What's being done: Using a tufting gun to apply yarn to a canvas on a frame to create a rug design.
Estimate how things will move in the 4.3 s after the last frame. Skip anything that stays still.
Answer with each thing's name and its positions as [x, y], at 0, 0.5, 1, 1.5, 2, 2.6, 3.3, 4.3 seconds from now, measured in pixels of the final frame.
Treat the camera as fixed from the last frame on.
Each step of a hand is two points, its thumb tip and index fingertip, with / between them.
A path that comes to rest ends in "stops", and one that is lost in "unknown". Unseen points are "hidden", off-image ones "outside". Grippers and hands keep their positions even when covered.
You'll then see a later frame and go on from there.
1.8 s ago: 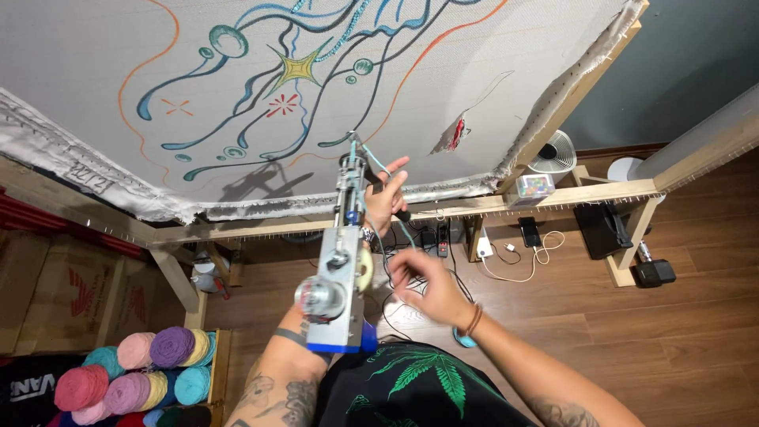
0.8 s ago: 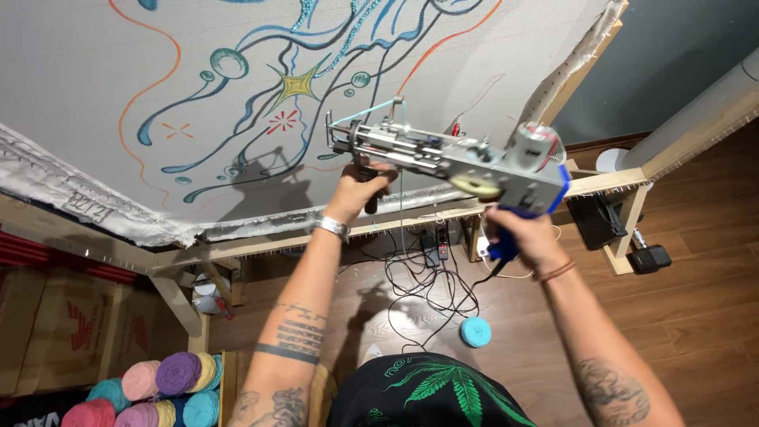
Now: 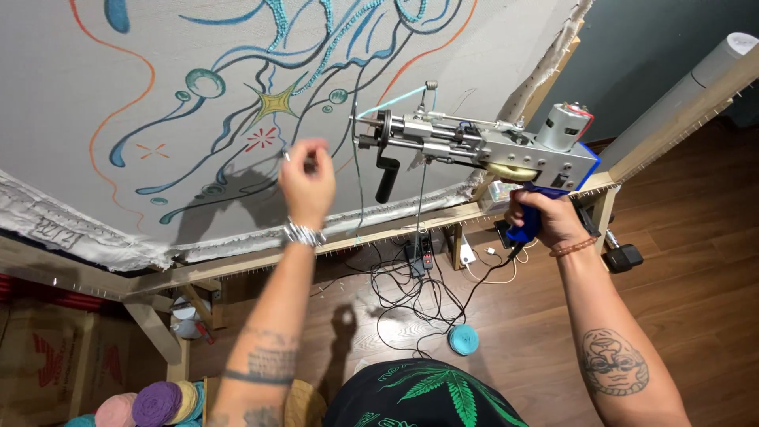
light blue yarn strand: [422, 184] [428, 162] [439, 171] [435, 182] [439, 193] [435, 182] [441, 195] [440, 199]
left hand: [330, 154]/[339, 149] [435, 167]/[427, 164] [456, 173]/[463, 174] [444, 179]/[446, 173] [445, 198]/[450, 196] [439, 183]/[445, 198] [446, 208]/[447, 211] [445, 221]/[444, 217]
right hand: [520, 194]/[518, 193] [504, 199]/[503, 198] [507, 195]/[506, 197] [512, 196]/[510, 197] [516, 193]/[514, 193] [514, 191]/[515, 195] [513, 193]/[514, 199] [515, 192]/[514, 190]

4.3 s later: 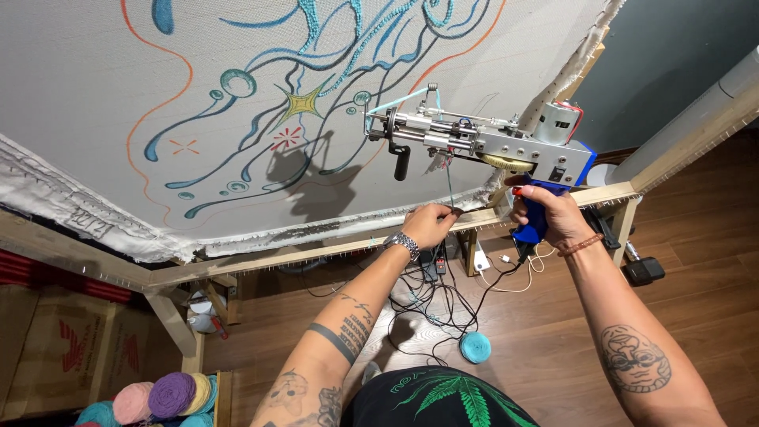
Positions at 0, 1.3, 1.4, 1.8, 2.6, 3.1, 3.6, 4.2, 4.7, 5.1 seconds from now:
silver and blue tufting gun: [500, 147] [514, 174] [519, 179] [550, 172] [486, 186] [472, 187] [482, 177] [531, 176] stops
light blue yarn strand: [451, 196] [439, 213] [444, 217] [469, 222] [411, 225] [404, 227] [412, 219] [444, 198] [446, 196] [452, 194]
left hand: [454, 218]/[453, 215] [449, 195]/[441, 196] [451, 195]/[440, 194] [475, 194]/[451, 179] [413, 182]/[413, 185] [408, 186]/[404, 183] [419, 183]/[405, 182] [344, 72]/[327, 82] [378, 17]/[350, 34] outside
right hand: [525, 190]/[524, 189] [558, 214]/[552, 209] [560, 224]/[555, 216] [593, 222]/[592, 226] [513, 241]/[517, 247] [493, 252]/[498, 263] [510, 239]/[513, 238] [544, 239]/[548, 222] stops

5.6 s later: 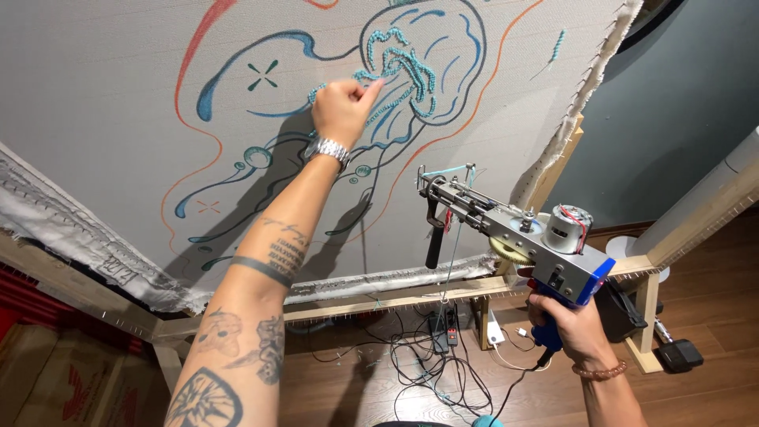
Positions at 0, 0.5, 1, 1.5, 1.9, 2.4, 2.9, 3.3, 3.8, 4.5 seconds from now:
silver and blue tufting gun: [518, 240] [510, 241] [530, 226] [526, 207] [538, 203] [526, 194] [511, 181] [508, 178] [481, 168] [449, 160]
light blue yarn strand: [451, 255] [441, 256] [458, 243] [444, 241] [441, 242] [438, 240] [422, 223] [419, 222] [414, 213] [414, 197]
left hand: [381, 82]/[366, 108] [403, 87]/[382, 103] [405, 117]/[398, 145] [468, 202]/[463, 203] [467, 197]/[475, 205] [455, 190]/[453, 184] [444, 174]/[440, 174] [441, 173]/[439, 172] [432, 161]/[432, 159] [391, 129]/[378, 134]
right hand: [534, 301]/[539, 291] [531, 303]/[534, 296] [539, 291]/[541, 281] [542, 274]/[543, 261] [557, 269]/[552, 245] [524, 255]/[529, 261] [507, 246]/[510, 247] [502, 240]/[505, 239] [466, 223]/[468, 216] [404, 198]/[409, 186]

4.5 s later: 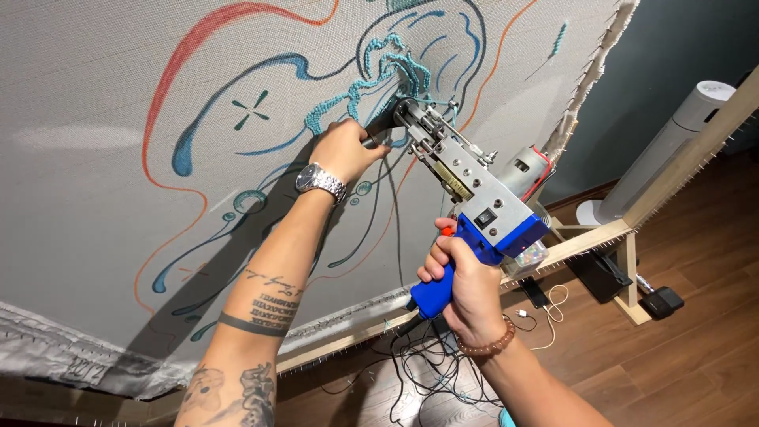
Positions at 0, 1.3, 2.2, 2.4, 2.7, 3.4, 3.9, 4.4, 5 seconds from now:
silver and blue tufting gun: [468, 180] [471, 189] [469, 186] [469, 186] [473, 184] [584, 196] [629, 196] [665, 199] [631, 192]
light blue yarn strand: [436, 228] [447, 227] [445, 219] [445, 219] [450, 220] [492, 240] [516, 245] [529, 238] [534, 254]
left hand: [383, 151]/[369, 159] [390, 152]/[373, 163] [385, 147]/[364, 140] [386, 146]/[365, 139] [389, 151]/[369, 148] [497, 191]/[504, 182] [533, 185]/[532, 186] [558, 178]/[556, 177] [518, 205]/[537, 193]
right hand: [439, 239]/[439, 222] [452, 253]/[450, 244] [446, 248]/[439, 227] [449, 247]/[444, 232] [460, 250]/[454, 237] [597, 273]/[598, 252] [626, 272]/[618, 290] [654, 273]/[658, 298] [682, 258]/[659, 243]

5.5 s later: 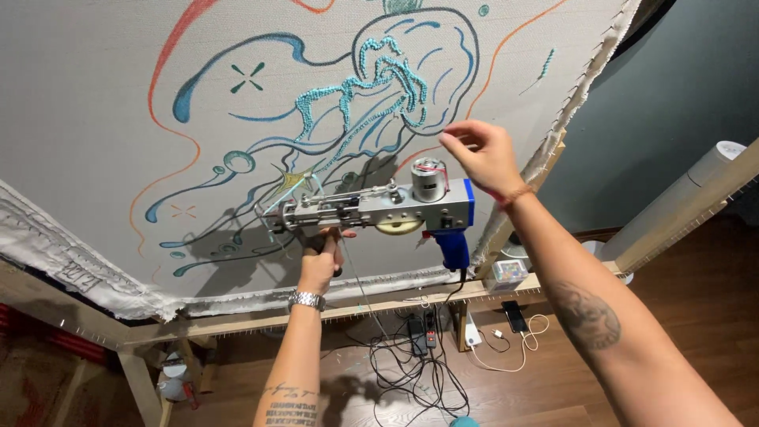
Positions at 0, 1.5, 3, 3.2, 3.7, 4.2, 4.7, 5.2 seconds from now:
silver and blue tufting gun: [394, 211] [352, 232] [346, 235] [344, 235] [344, 234] [384, 221] [483, 216] [506, 222]
light blue yarn strand: [357, 275] [319, 279] [320, 279] [318, 279] [320, 281] [343, 273] [404, 265] [421, 276]
left hand: [333, 233]/[341, 231] [296, 236]/[295, 248] [292, 243]/[295, 257] [291, 243]/[296, 255] [291, 243]/[297, 255] [331, 233]/[343, 238] [410, 231]/[415, 227] [429, 243]/[440, 245]
right hand: [444, 138]/[446, 131] [401, 130]/[403, 132] [383, 118]/[387, 116] [391, 118]/[391, 120] [380, 143]/[376, 154] [468, 229]/[426, 229] [513, 257]/[516, 265] [537, 262]/[531, 257]

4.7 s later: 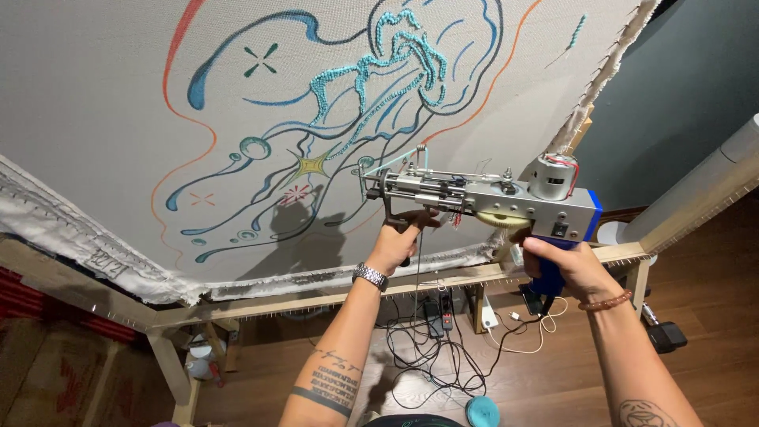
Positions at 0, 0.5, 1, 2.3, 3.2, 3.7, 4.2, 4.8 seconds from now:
silver and blue tufting gun: [500, 205] [524, 211] [509, 213] [448, 204] [439, 206] [437, 209] [431, 204] [394, 195]
light blue yarn strand: [419, 255] [436, 266] [427, 261] [385, 242] [381, 236] [392, 238] [382, 235] [371, 240]
left hand: [425, 221]/[429, 217] [444, 233]/[455, 235] [436, 225]/[437, 210] [396, 195]/[399, 191] [393, 195]/[395, 189] [388, 198]/[394, 190] [385, 193]/[390, 186] [364, 170]/[362, 175]
right hand: [531, 246]/[534, 255] [557, 252]/[551, 246] [532, 265]/[536, 271] [443, 253]/[441, 244] [433, 261]/[434, 260] [426, 259]/[424, 269] [417, 253]/[413, 252] [380, 243]/[392, 234]

